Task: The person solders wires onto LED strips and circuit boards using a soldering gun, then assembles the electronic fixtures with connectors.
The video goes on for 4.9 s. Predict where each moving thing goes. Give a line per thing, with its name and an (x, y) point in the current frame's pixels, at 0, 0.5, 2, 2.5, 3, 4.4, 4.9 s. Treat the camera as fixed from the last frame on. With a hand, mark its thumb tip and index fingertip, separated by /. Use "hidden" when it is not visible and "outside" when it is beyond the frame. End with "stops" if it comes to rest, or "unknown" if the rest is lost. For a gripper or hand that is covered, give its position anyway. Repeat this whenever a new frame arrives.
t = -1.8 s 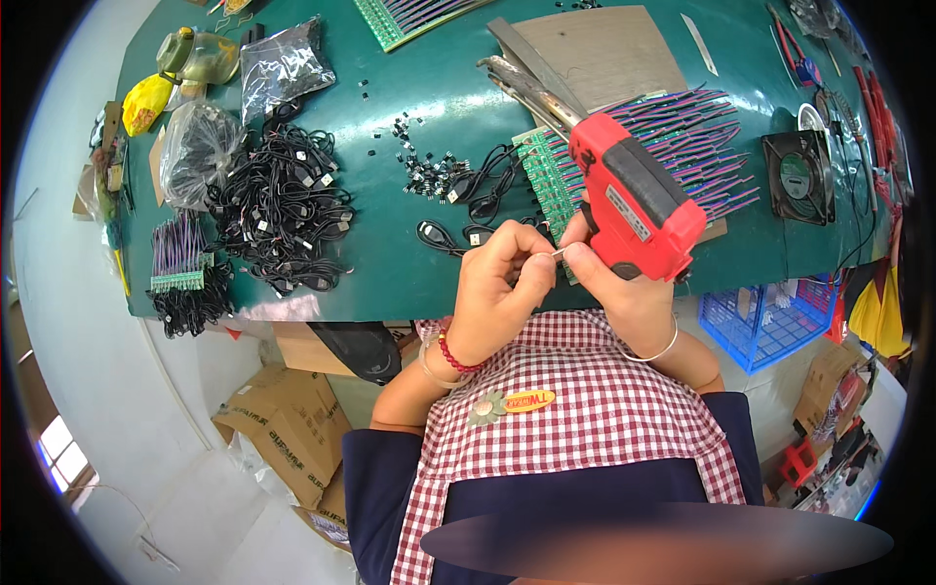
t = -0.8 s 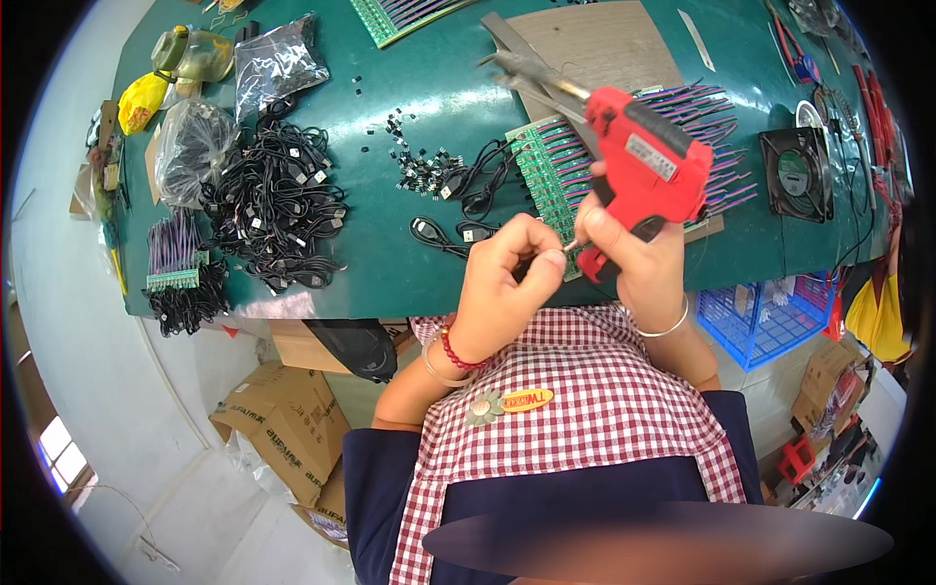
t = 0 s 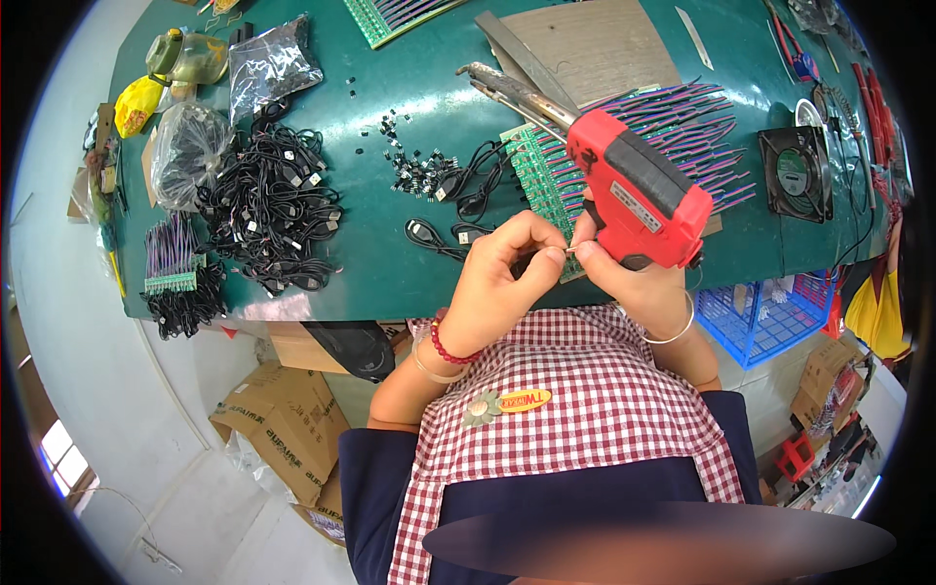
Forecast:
red soldering gun: (629, 181) (626, 177) (660, 237) (654, 240) (662, 243) (654, 252) (660, 251)
left hand: (559, 255)/(557, 256) (548, 242)/(547, 240) (511, 155)/(507, 157) (511, 155)/(507, 157) unknown
right hand: (581, 245)/(581, 230) (580, 244)/(588, 191) (636, 279)/(641, 258) (632, 280)/(638, 260) (636, 283)/(642, 267) (632, 290)/(635, 274) (631, 292)/(636, 276)

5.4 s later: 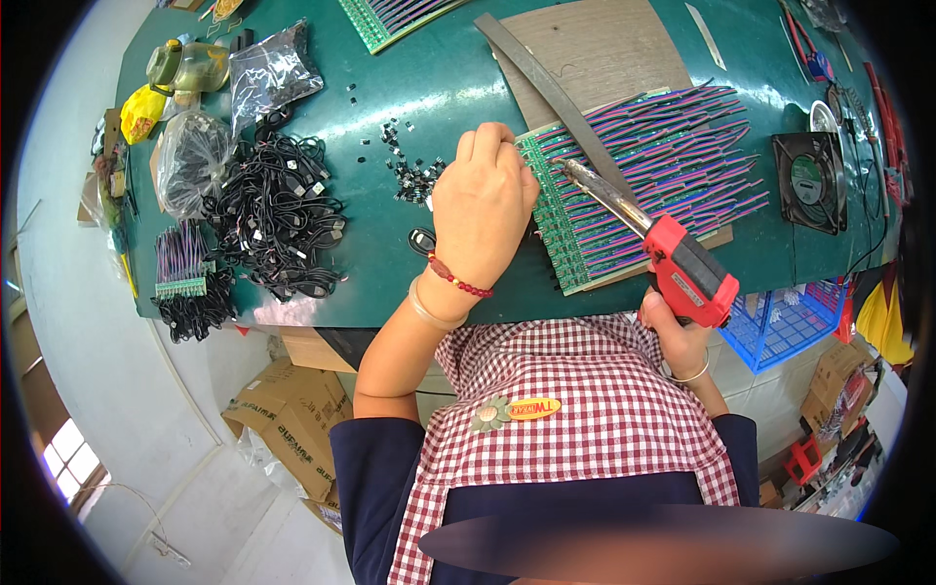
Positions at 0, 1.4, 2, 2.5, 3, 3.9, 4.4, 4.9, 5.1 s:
red soldering gun: (679, 260) (646, 216) (683, 196) (668, 205) (661, 199) (693, 189) (686, 254) (673, 257) (668, 258)
coiled black USB cable: hidden (550, 285) (541, 282) (544, 276) (549, 279) (520, 194) (505, 154) stops
right hand: (646, 299)/(654, 270) (589, 272)/(594, 248) (626, 254)/(642, 199) (602, 268)/(617, 211) (604, 263)/(610, 221) (639, 248)/(648, 200) (654, 290)/(658, 261) (644, 298)/(650, 275) (641, 300)/(646, 276)

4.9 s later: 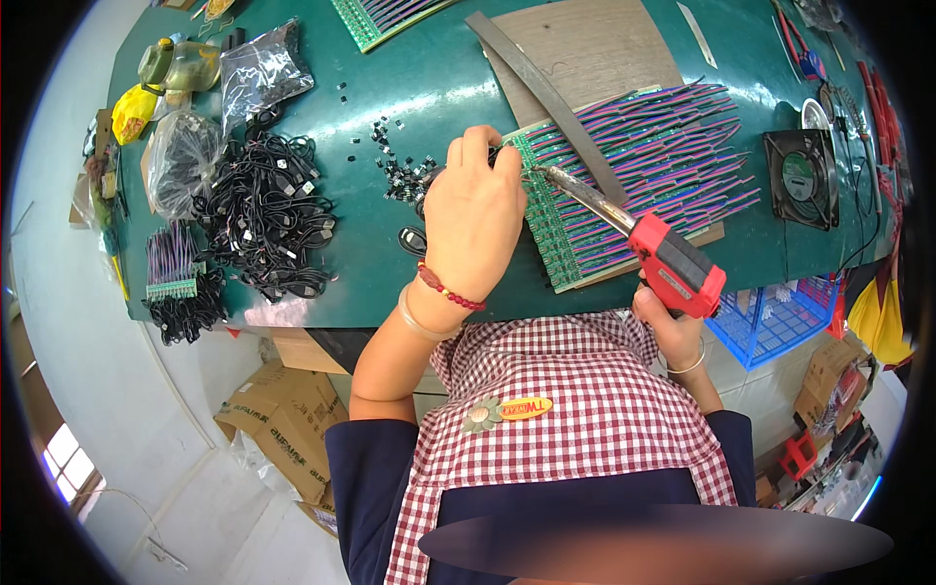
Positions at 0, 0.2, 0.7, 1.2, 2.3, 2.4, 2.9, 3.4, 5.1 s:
red soldering gun: (664, 254) (659, 256) (662, 258) (664, 261) (659, 267) (664, 268) (662, 268) (659, 267) (873, 319)
right hand: (635, 296)/(641, 272) (633, 298)/(638, 274) (634, 298)/(638, 280) (634, 302)/(638, 286) (632, 305)/(636, 285) (631, 307)/(635, 292) (631, 307)/(636, 292) (632, 304)/(638, 281) (852, 313)/(855, 280)

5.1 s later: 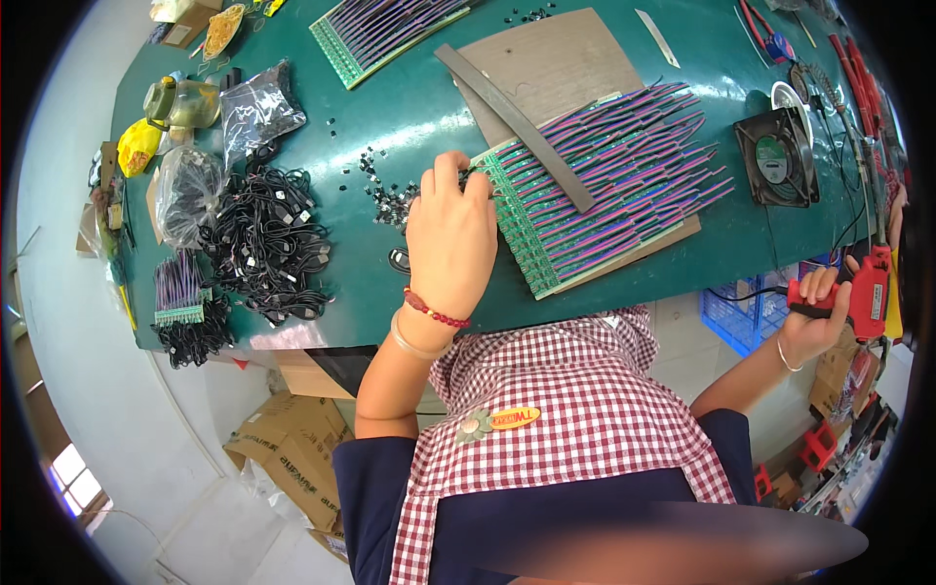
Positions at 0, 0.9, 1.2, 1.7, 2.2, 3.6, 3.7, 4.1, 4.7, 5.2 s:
red soldering gun: (869, 290) (857, 228) (844, 221) (834, 234) (829, 241) (638, 199) (636, 202) (649, 214) (650, 188) (626, 177)
coiled black USB cable: (399, 260) (423, 286) (528, 303) (547, 319) (553, 318) (546, 262) (547, 266) (537, 264) (553, 271) (532, 268)
left hand: (481, 203)/(480, 197) (440, 287)/(433, 279) (538, 296)/(543, 285) (561, 312)/(565, 301) (565, 313)/(565, 303) (570, 250)/(563, 255) (574, 255)/(566, 256) (567, 253)/(559, 260) (580, 267)/(571, 263) (554, 257)/(547, 256)
right hand: (846, 288)/(846, 254) (845, 245)/(832, 210) (832, 254)/(815, 217) (831, 266)/(818, 239) (830, 277)/(822, 252) (594, 243)/(610, 213) (598, 242)/(612, 215) (600, 258)/(611, 216) (604, 251)/(607, 200) (594, 242)/(593, 193)

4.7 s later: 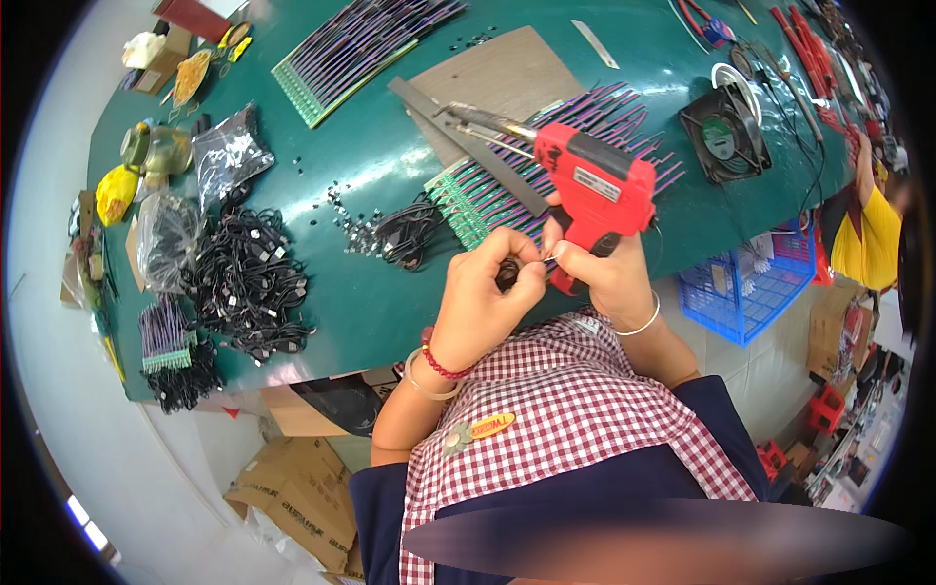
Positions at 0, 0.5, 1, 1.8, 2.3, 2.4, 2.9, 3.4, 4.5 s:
red soldering gun: (592, 183) (569, 177) (575, 185) (599, 190) (638, 231) (633, 219) (592, 216) (626, 224) (606, 266)
coiled black USB cable: (507, 273) (484, 275) (480, 275) (466, 268) (458, 264) (456, 283) (480, 301) (430, 209) (436, 203)
left hand: (537, 268)/(527, 266) (511, 263)/(504, 263) (503, 258)/(494, 256) (463, 238)/(461, 238) (479, 246)/(474, 243) (492, 268)/(487, 263) (522, 290)/(516, 289) (450, 224)/(448, 222) (449, 219)/(444, 219)
right hand: (557, 249)/(552, 201) (547, 243)/(540, 198) (537, 258)/(538, 203) (568, 243)/(570, 232) (594, 276)/(593, 239) (577, 271)/(583, 222) (542, 278)/(538, 233) (603, 265)/(593, 236) (588, 308)/(589, 291)

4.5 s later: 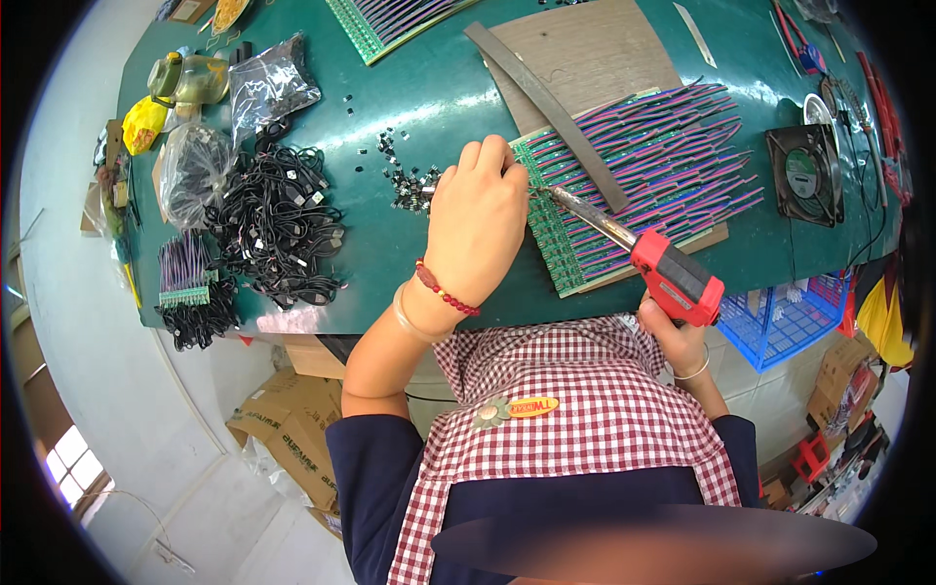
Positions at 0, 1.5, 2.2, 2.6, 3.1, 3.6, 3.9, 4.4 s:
red soldering gun: (665, 271) (670, 283) (667, 291) (661, 291) (665, 291) (668, 290) (666, 289) (690, 290)
coiled black USB cable: (506, 168) hidden (514, 169) (515, 169) (516, 169) (515, 169) (510, 177) (501, 192)
left hand: (517, 188)/(512, 188) (516, 186)/(513, 186) (518, 197)/(519, 185) (520, 197)/(519, 184) (519, 197)/(520, 184) (518, 196)/(517, 185) (523, 193)/(518, 189) (490, 201)/(484, 180)
right hand: (639, 309)/(643, 292) (641, 318)/(645, 303) (633, 324)/(636, 310) (632, 325)/(635, 307) (632, 325)/(635, 307) (633, 324)/(635, 306) (634, 324)/(637, 300) (651, 317)/(658, 286)

